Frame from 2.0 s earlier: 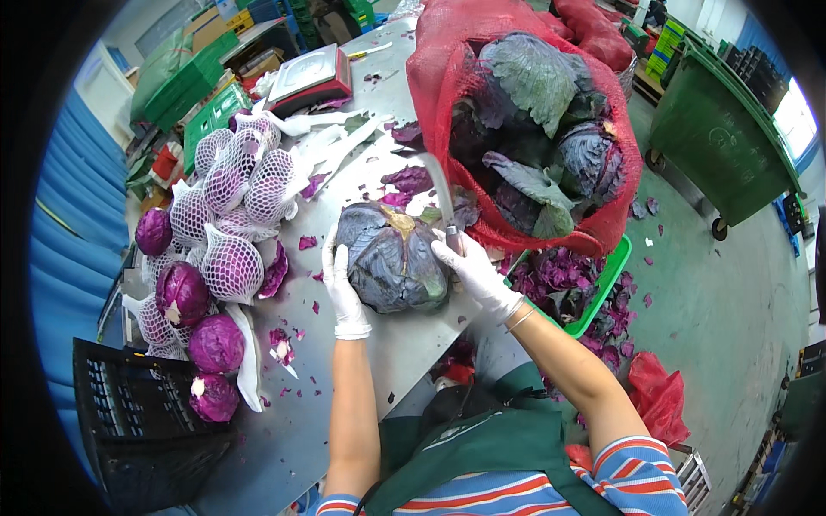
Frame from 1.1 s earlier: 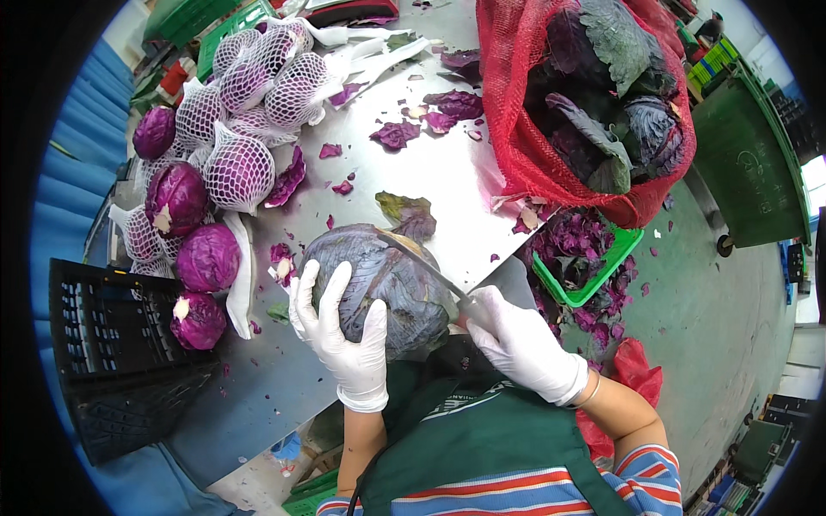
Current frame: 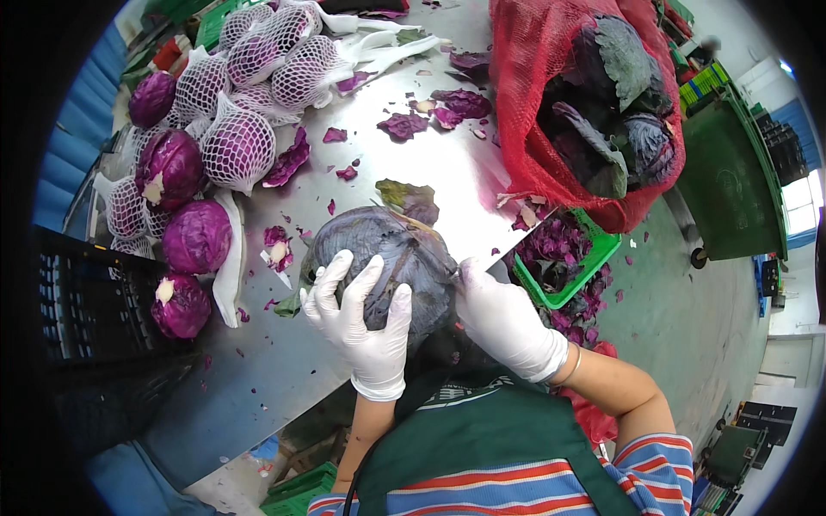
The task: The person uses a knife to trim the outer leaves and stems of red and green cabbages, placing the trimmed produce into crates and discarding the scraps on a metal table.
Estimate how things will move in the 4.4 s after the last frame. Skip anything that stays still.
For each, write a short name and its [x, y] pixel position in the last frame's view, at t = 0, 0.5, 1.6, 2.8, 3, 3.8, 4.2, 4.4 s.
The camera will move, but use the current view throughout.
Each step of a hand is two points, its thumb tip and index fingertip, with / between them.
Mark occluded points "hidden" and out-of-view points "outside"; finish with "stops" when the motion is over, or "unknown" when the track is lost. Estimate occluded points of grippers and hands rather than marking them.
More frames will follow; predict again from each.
large red cabbage: [382, 273] [389, 277] [412, 273] [383, 271] [374, 276] [388, 287] [375, 285] [347, 285]
curved knife: [435, 258] [456, 266] [482, 271] [425, 160] [399, 196] [559, 181] [573, 199] [576, 204]
left hand: [406, 289]/[378, 266] [423, 297]/[407, 278] [434, 285]/[424, 266] [372, 281]/[357, 264] [357, 270]/[354, 250] [347, 297]/[363, 280] [310, 297]/[327, 281] [283, 305]/[290, 284]
right hand: [465, 297]/[468, 283] [489, 311]/[494, 295] [514, 318]/[521, 299] [428, 230]/[448, 183] [409, 241]/[426, 202] [517, 217]/[535, 212] [524, 231]/[541, 230] [525, 235]/[545, 233]

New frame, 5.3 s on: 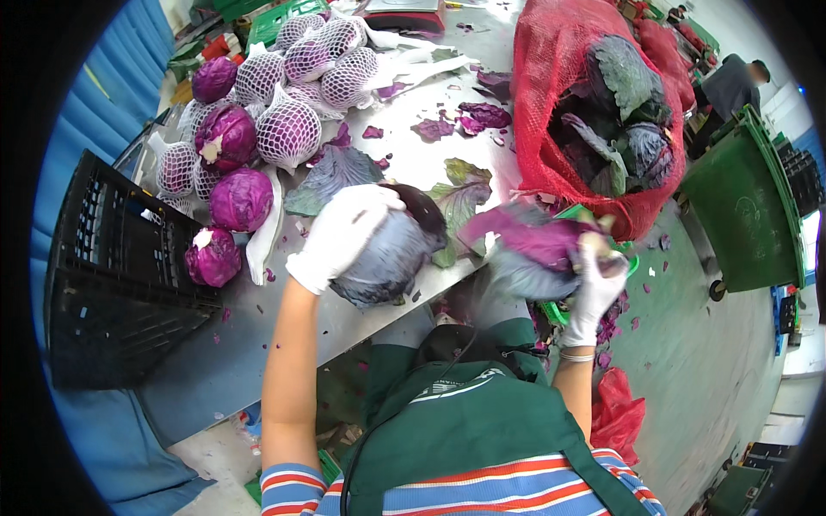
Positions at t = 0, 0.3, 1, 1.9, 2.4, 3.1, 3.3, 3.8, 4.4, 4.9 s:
large red cabbage: [381, 252] [375, 245] [354, 243] [366, 274] [363, 286] [351, 285] [347, 282] [341, 261] [353, 240] [349, 228]
curved knife: [612, 255] [717, 310] [578, 227] [416, 192] [398, 203] [377, 199] [367, 189] [312, 178] [373, 147] [597, 298]
cabbage leaf with stem stub: [536, 248] [659, 258] hidden hidden hidden hidden hidden hidden hidden hidden
blue-purple wrinkled leaf: hidden hidden hidden hidden [353, 326] [344, 331] [346, 325] [340, 329] [328, 300] [328, 300]
left hand: [376, 212]/[388, 205] [360, 192]/[366, 186] [281, 188]/[285, 171] [370, 312]/[359, 273] [366, 325]/[352, 315] [335, 331]/[315, 314] [326, 331]/[323, 315] [335, 355]/[334, 343] [332, 404]/[324, 391] [308, 225]/[297, 195]
right hand: [594, 244]/[610, 253] [684, 286]/[678, 292] [547, 261]/[546, 255] [392, 250]/[404, 240] [378, 261]/[391, 242] [359, 241]/[397, 247] [349, 237]/[389, 233] [311, 236]/[354, 219] [370, 193]/[383, 166] [574, 310]/[564, 318]

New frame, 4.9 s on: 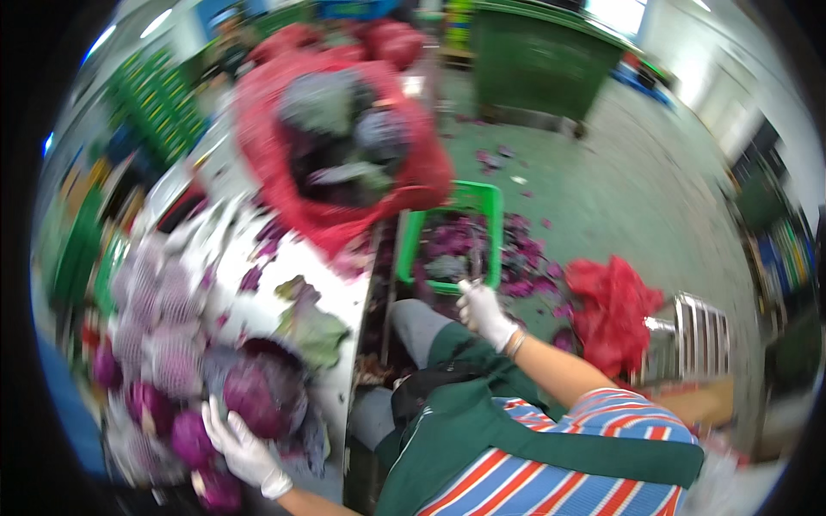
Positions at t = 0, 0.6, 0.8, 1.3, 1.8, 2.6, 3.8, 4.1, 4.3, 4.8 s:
large red cabbage: [262, 393] [281, 379] [291, 381] [297, 395] [316, 398] [312, 378] [308, 383] [311, 389] [311, 394] [302, 399]
curved knife: [476, 255] [411, 290] [382, 306] [268, 333] [346, 335] [334, 354] [331, 340] [337, 324] [323, 315] [248, 347]
dark purple cupped leaf: [275, 355] [275, 355] [275, 355] [275, 355] [275, 355] [275, 355] [275, 355] [281, 327] [249, 311] [249, 311]
left hand: [233, 416]/[213, 403] [292, 388]/[251, 370] [328, 393]/[270, 373] [303, 432]/[276, 435] [278, 405]/[259, 396] [311, 378]/[274, 369] [306, 384]/[271, 382] [314, 396]/[276, 395] [319, 402]/[279, 403] [289, 403]/[262, 397]
right hand: [469, 282]/[470, 294] [506, 307]/[517, 310] [394, 341]/[399, 341] [283, 362]/[297, 353] [368, 385]/[357, 369] [377, 361]/[365, 344] [364, 338]/[364, 333] [366, 330]/[372, 327] [341, 345]/[352, 326] [271, 350]/[266, 337]

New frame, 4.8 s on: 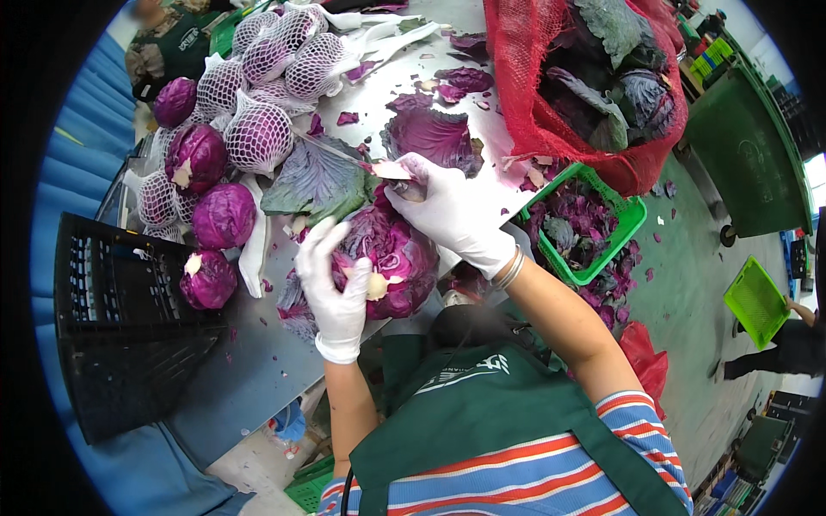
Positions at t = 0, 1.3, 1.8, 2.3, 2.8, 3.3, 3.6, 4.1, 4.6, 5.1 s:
large red cabbage: [381, 261] [397, 250] [400, 248] [396, 240] [408, 238] [396, 247] [398, 247] [370, 266] [350, 268] [351, 274]
curved knife: [368, 168] [425, 245] [426, 227] [440, 229] [468, 198] [445, 190] [441, 171] [370, 187] [352, 191] [335, 196]
narrow magenta leaf strip: [387, 181] [344, 167] stops
magenta cabbage leaf: hidden hidden hidden hidden [463, 198] [424, 196] [417, 187] [381, 224] [395, 176] [404, 179]
left hand: [367, 257]/[340, 229] [401, 243]/[351, 208] [406, 239]/[356, 201] [409, 227]/[358, 193] [411, 221]/[368, 188] [402, 240]/[355, 206] [387, 238]/[345, 208] [371, 242]/[323, 220] [346, 261]/[302, 232] [355, 269]/[314, 250]
right hand: [393, 190]/[396, 173] [452, 290]/[460, 273] [458, 266]/[460, 248] [458, 270]/[465, 252] [483, 230]/[488, 213] [432, 205]/[449, 192] [427, 193]/[446, 183] [393, 217]/[403, 203] [388, 214]/[422, 184] [364, 249]/[376, 212]

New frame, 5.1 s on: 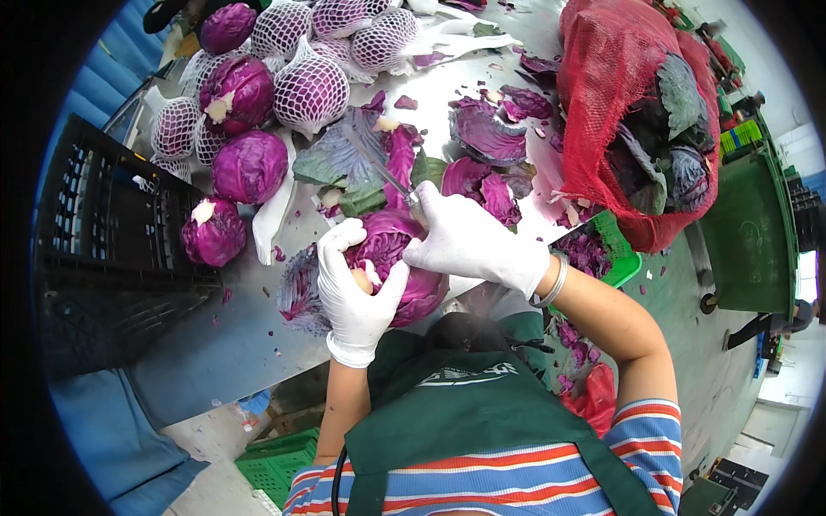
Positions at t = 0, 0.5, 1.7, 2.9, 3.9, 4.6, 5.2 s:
large red cabbage: [394, 268] [390, 262] [390, 250] [396, 249] [387, 264] [386, 263] [365, 259]
curved knife: [394, 183] [414, 167] [466, 221] [411, 161] [428, 191] [427, 175] [445, 221]
left hand: [397, 263]/[361, 234] [391, 253]/[352, 225] [373, 209]/[369, 194] [392, 241]/[353, 206] [376, 267]/[329, 218] [378, 265]/[328, 217] [335, 260]/[298, 220]
right hand: [412, 246]/[430, 212] [455, 217]/[457, 190] [434, 310]/[453, 281] [414, 222]/[444, 202] [400, 232]/[438, 227] [429, 232]/[452, 213] [421, 243]/[448, 232]

